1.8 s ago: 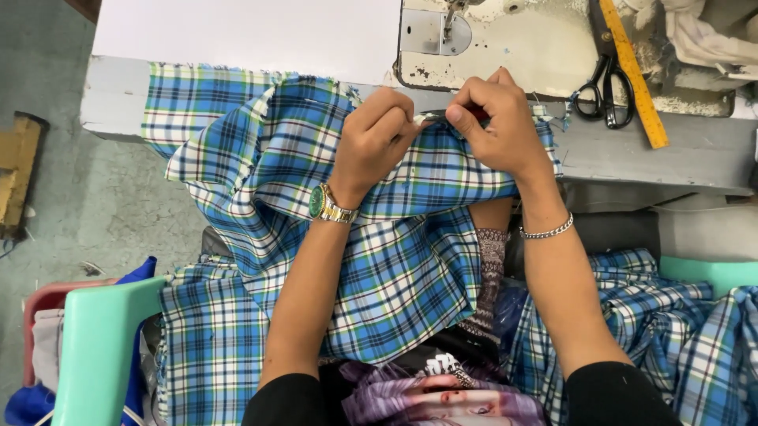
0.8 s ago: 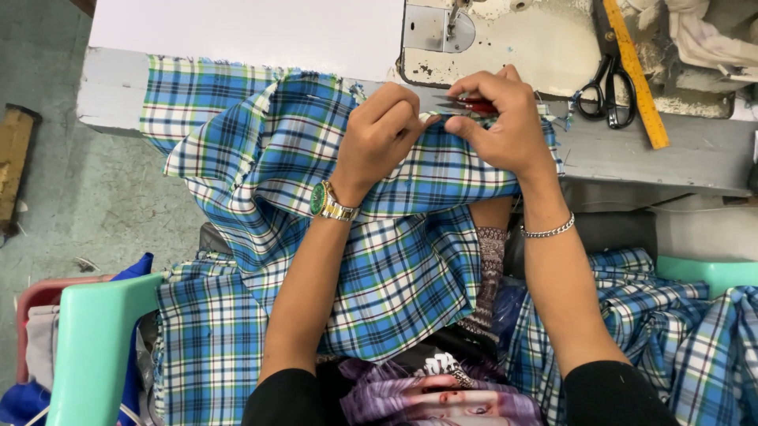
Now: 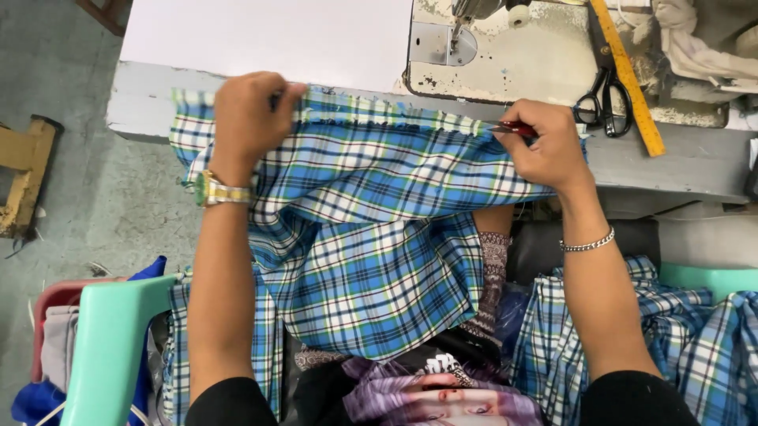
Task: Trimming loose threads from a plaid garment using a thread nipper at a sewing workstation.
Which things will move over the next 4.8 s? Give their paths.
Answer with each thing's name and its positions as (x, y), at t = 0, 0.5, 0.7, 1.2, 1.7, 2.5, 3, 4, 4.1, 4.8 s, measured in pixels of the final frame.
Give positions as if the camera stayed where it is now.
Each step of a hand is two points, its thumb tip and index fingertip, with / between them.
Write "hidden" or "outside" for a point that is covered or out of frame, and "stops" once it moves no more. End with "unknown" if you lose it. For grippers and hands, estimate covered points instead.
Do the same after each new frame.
blue plaid garment: (361, 213) (364, 214) (368, 215) (365, 216) (360, 216) (378, 215) (367, 224) (375, 222) (374, 223) (371, 215)
red thread nipper: (512, 128) (502, 133) (502, 132) (500, 133) (494, 133) (496, 112) (496, 117) (506, 127) (504, 110) (473, 103)
left hand: (305, 84)/(282, 119) (371, 94)/(368, 84) (394, 104)/(385, 112) (399, 115)/(394, 119) (203, 14)/(179, 3) (436, 130)/(433, 121) (433, 122)/(435, 113) stops
right hand: (497, 130)/(502, 139) (479, 139)/(487, 140) (479, 138)/(488, 138) (476, 141)/(487, 137) (472, 142)/(483, 139) (463, 127)/(478, 108) (470, 96)/(467, 119) (478, 129)/(487, 129) (489, 111)/(490, 117) (455, 103)/(452, 92)

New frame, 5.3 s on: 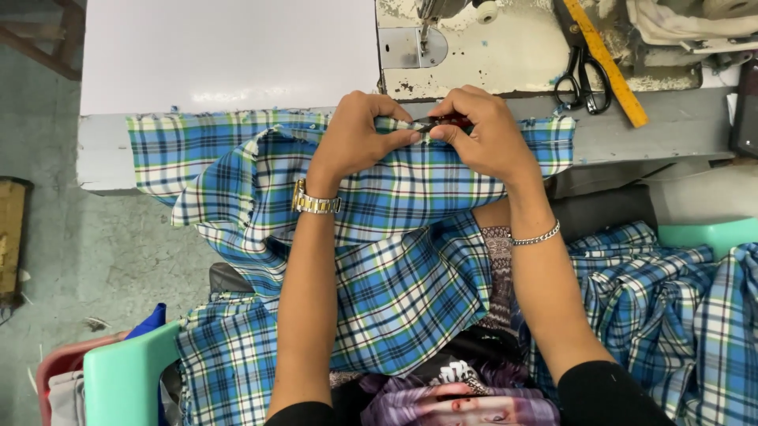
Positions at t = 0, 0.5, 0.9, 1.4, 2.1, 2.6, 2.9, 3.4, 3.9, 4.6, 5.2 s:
blue plaid garment: (367, 237) (368, 235) (371, 237) (377, 236) (378, 236) (378, 237) (375, 237) (374, 242) (376, 242) (384, 239) (385, 237)
left hand: (418, 136)/(419, 124) (421, 136)/(421, 126) (420, 134)/(416, 126) (420, 136)/(415, 128) (422, 131)/(407, 126) (424, 133)/(403, 127) (423, 136)/(416, 129) (416, 136)/(415, 137) (408, 136)/(398, 144) (407, 134)/(383, 159) (404, 132)/(383, 161)
right hand: (424, 128)/(431, 118) (423, 127)/(430, 121) (423, 129)/(432, 122) (423, 130)/(433, 124) (420, 134)/(431, 122) (419, 126)/(429, 125) (427, 125)/(436, 117) (421, 118)/(426, 112) (419, 130)/(423, 123) (412, 135)/(420, 127) (412, 135)/(420, 131)

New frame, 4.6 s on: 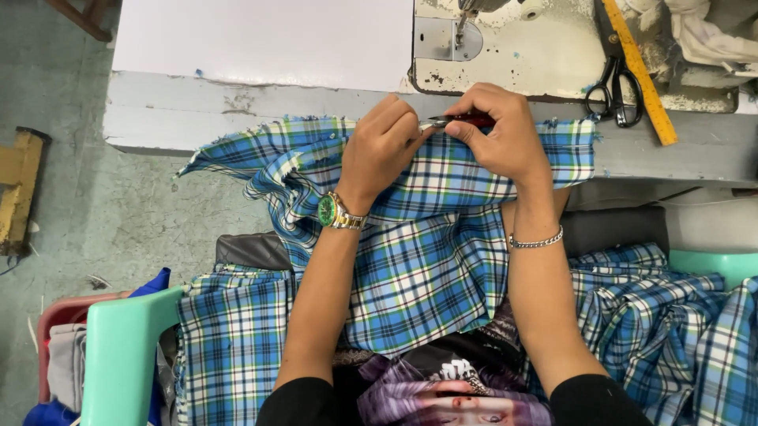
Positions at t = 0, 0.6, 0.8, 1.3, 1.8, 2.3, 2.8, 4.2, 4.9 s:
left hand: (432, 122)/(406, 144) (431, 119)/(406, 146) (431, 118)/(406, 147) (432, 118)/(406, 148) (432, 118)/(405, 148) (435, 128)/(416, 117) (438, 127)/(428, 84) (439, 133)/(428, 101) (440, 134)/(427, 103)
right hand: (438, 124)/(446, 117) (438, 124)/(446, 121) (439, 124)/(447, 121) (440, 124)/(449, 118) (436, 127)/(447, 120) (440, 121)/(448, 121) (442, 121)/(453, 124) (442, 125)/(453, 132) (440, 124)/(452, 131)

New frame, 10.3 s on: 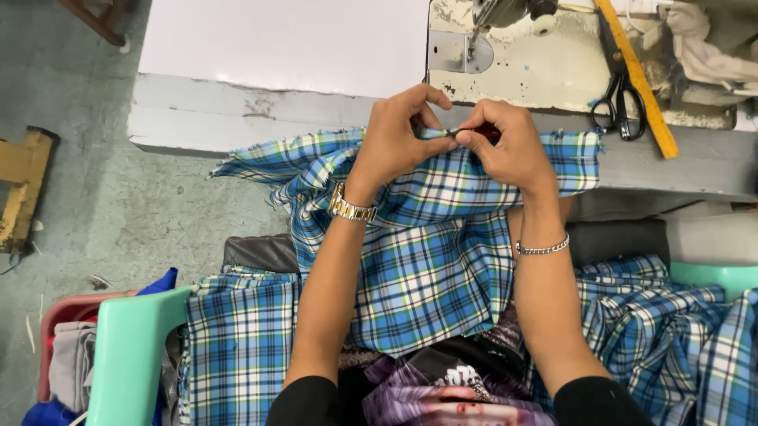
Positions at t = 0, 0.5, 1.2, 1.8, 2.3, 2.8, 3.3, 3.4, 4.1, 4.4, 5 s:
blue plaid garment: (409, 227) (409, 224) (418, 225) (429, 222) (427, 223) (425, 222) (409, 224) (413, 224) (414, 231) (412, 230) (414, 224)
red thread nipper: (477, 131) (477, 131) (474, 132) (474, 132) (474, 132) (474, 132) (446, 121) (453, 120) (467, 122) (499, 92) (464, 120)
left hand: (455, 144)/(449, 107) (451, 144)/(450, 136) (447, 129)/(434, 144) (452, 129)/(440, 145) (452, 130)/(439, 144) (449, 126)/(437, 141) (438, 116)/(430, 131) (440, 133)/(435, 119) (445, 139)/(426, 144) (445, 136)/(438, 140) (445, 137)/(441, 131)
right hand: (452, 133)/(462, 133) (451, 133)/(463, 132) (649, 123)/(655, 117) outside outside (685, 112)/(661, 122) (437, 131)/(429, 115) (441, 130)/(436, 117) (446, 124)/(458, 132) (477, 95)/(472, 78) (441, 113)/(449, 124)

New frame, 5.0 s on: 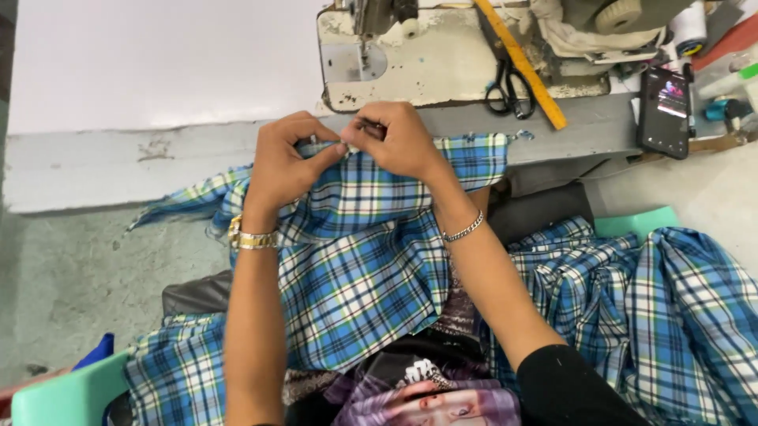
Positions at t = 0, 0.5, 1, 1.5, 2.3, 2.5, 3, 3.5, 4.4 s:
red thread nipper: (372, 128) (374, 101) (375, 130) (378, 133) (377, 134) (376, 134) (379, 134) (378, 138) (378, 141)
left hand: (348, 149)/(343, 145) (344, 145)/(342, 142) (346, 145)/(341, 144) (349, 146)/(344, 141) (348, 148)/(346, 146) (348, 149)/(346, 145) (351, 147)/(342, 155) (353, 152)/(343, 159) (355, 154)/(341, 166)
right hand: (339, 127)/(352, 136) (380, 92)/(352, 98) (346, 135)/(352, 131) (346, 140)/(352, 136) (344, 142)/(352, 135) (343, 143)/(350, 137) (344, 143)/(358, 148) (344, 149)/(357, 148) (341, 153)/(358, 153)

